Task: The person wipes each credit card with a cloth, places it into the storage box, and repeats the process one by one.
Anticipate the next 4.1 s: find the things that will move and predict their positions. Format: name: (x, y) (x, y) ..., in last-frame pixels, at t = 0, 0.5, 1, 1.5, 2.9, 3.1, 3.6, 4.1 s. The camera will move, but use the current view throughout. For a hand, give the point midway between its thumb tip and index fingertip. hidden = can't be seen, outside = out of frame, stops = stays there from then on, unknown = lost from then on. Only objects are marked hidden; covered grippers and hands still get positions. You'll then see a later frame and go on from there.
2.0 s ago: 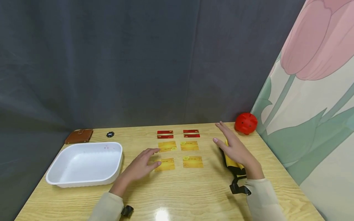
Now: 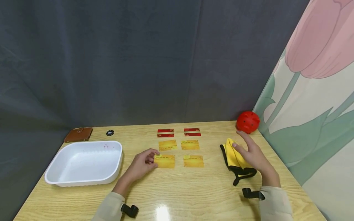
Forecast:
yellow credit card: (165, 161) (164, 160) (163, 159) (163, 158) (169, 143) (170, 142) (169, 144) (168, 146)
yellow cloth with black trim: (234, 157) (233, 156) (231, 156) (232, 154) (216, 145) (208, 145) (188, 149) (184, 150)
left hand: (163, 160) (162, 160) (162, 160) (161, 159) (166, 145) (168, 144) (169, 145) (171, 144)
right hand: (239, 138) (233, 149) (230, 153) (232, 151) (215, 135) (208, 135) (187, 142) (181, 145)

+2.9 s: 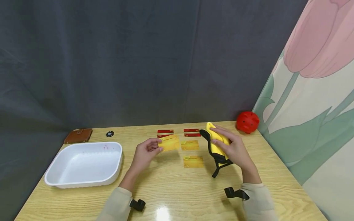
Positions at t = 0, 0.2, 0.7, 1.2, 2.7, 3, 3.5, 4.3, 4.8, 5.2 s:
yellow cloth with black trim: (216, 145) (208, 145) (189, 150) (183, 151) hidden (204, 144) (204, 144) (203, 145) (190, 149) (184, 151)
right hand: (215, 135) (208, 135) (187, 142) (181, 146) unknown

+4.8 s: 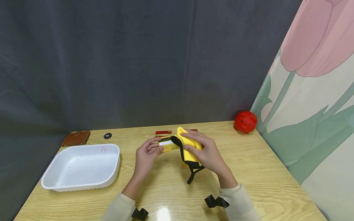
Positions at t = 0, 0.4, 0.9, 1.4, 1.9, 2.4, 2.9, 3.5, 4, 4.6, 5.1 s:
yellow credit card: (168, 144) (167, 149) (170, 148) (174, 146) (169, 142) (127, 139) (98, 151) (96, 159) (96, 164) (94, 165) (98, 167)
yellow cloth with black trim: (188, 150) (181, 152) (183, 149) (194, 145) (203, 143) (203, 143) (203, 143) stops
left hand: (166, 143) (169, 144) (170, 144) (169, 145) (163, 142) (122, 140) (94, 150) (94, 156) (95, 160) (90, 161) (92, 157)
right hand: (186, 142) (179, 146) (182, 144) (193, 138) (202, 134) (203, 133) (202, 134) stops

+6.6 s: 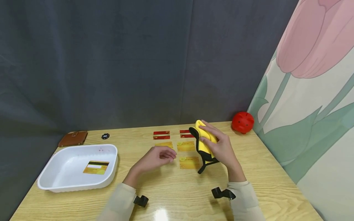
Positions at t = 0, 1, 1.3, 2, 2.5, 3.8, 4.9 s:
yellow credit card: (189, 163) (189, 163) (189, 163) (189, 162) (189, 162) (172, 146) (168, 147)
yellow cloth with black trim: (204, 142) (204, 143) (204, 144) (205, 143) (205, 143) (193, 146) (181, 149)
left hand: (179, 158) (189, 162) (188, 163) (187, 163) (188, 161) (169, 146) (166, 146)
right hand: (204, 133) (203, 134) (203, 134) (204, 134) (204, 134) (192, 138) (180, 144)

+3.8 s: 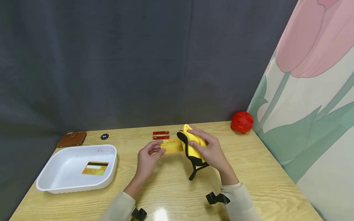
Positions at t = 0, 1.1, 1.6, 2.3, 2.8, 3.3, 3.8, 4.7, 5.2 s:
yellow credit card: (171, 146) (167, 148) (167, 144) (170, 148) (171, 146) (167, 146) (167, 146) (169, 146) (165, 150)
yellow cloth with black trim: (192, 147) (180, 150) (190, 147) (198, 143) (198, 143) (198, 143) (198, 143) (195, 145) (176, 152)
right hand: (192, 138) (179, 145) (190, 139) (198, 135) (198, 135) (198, 135) (198, 135) (195, 136) (176, 147)

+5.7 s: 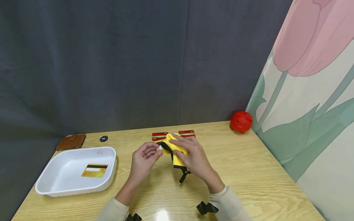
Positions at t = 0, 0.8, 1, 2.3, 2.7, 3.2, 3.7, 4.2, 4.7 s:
yellow credit card: (164, 150) (161, 144) (148, 141) (93, 165) (94, 167) (95, 168) (101, 170) stops
yellow cloth with black trim: (176, 152) (196, 144) (198, 143) (205, 144) stops
left hand: (164, 150) (155, 146) (143, 143) (91, 165) (92, 165) (93, 166) (90, 164) (121, 148) (161, 145)
right hand: (175, 147) (195, 137) (198, 135) (205, 134) stops

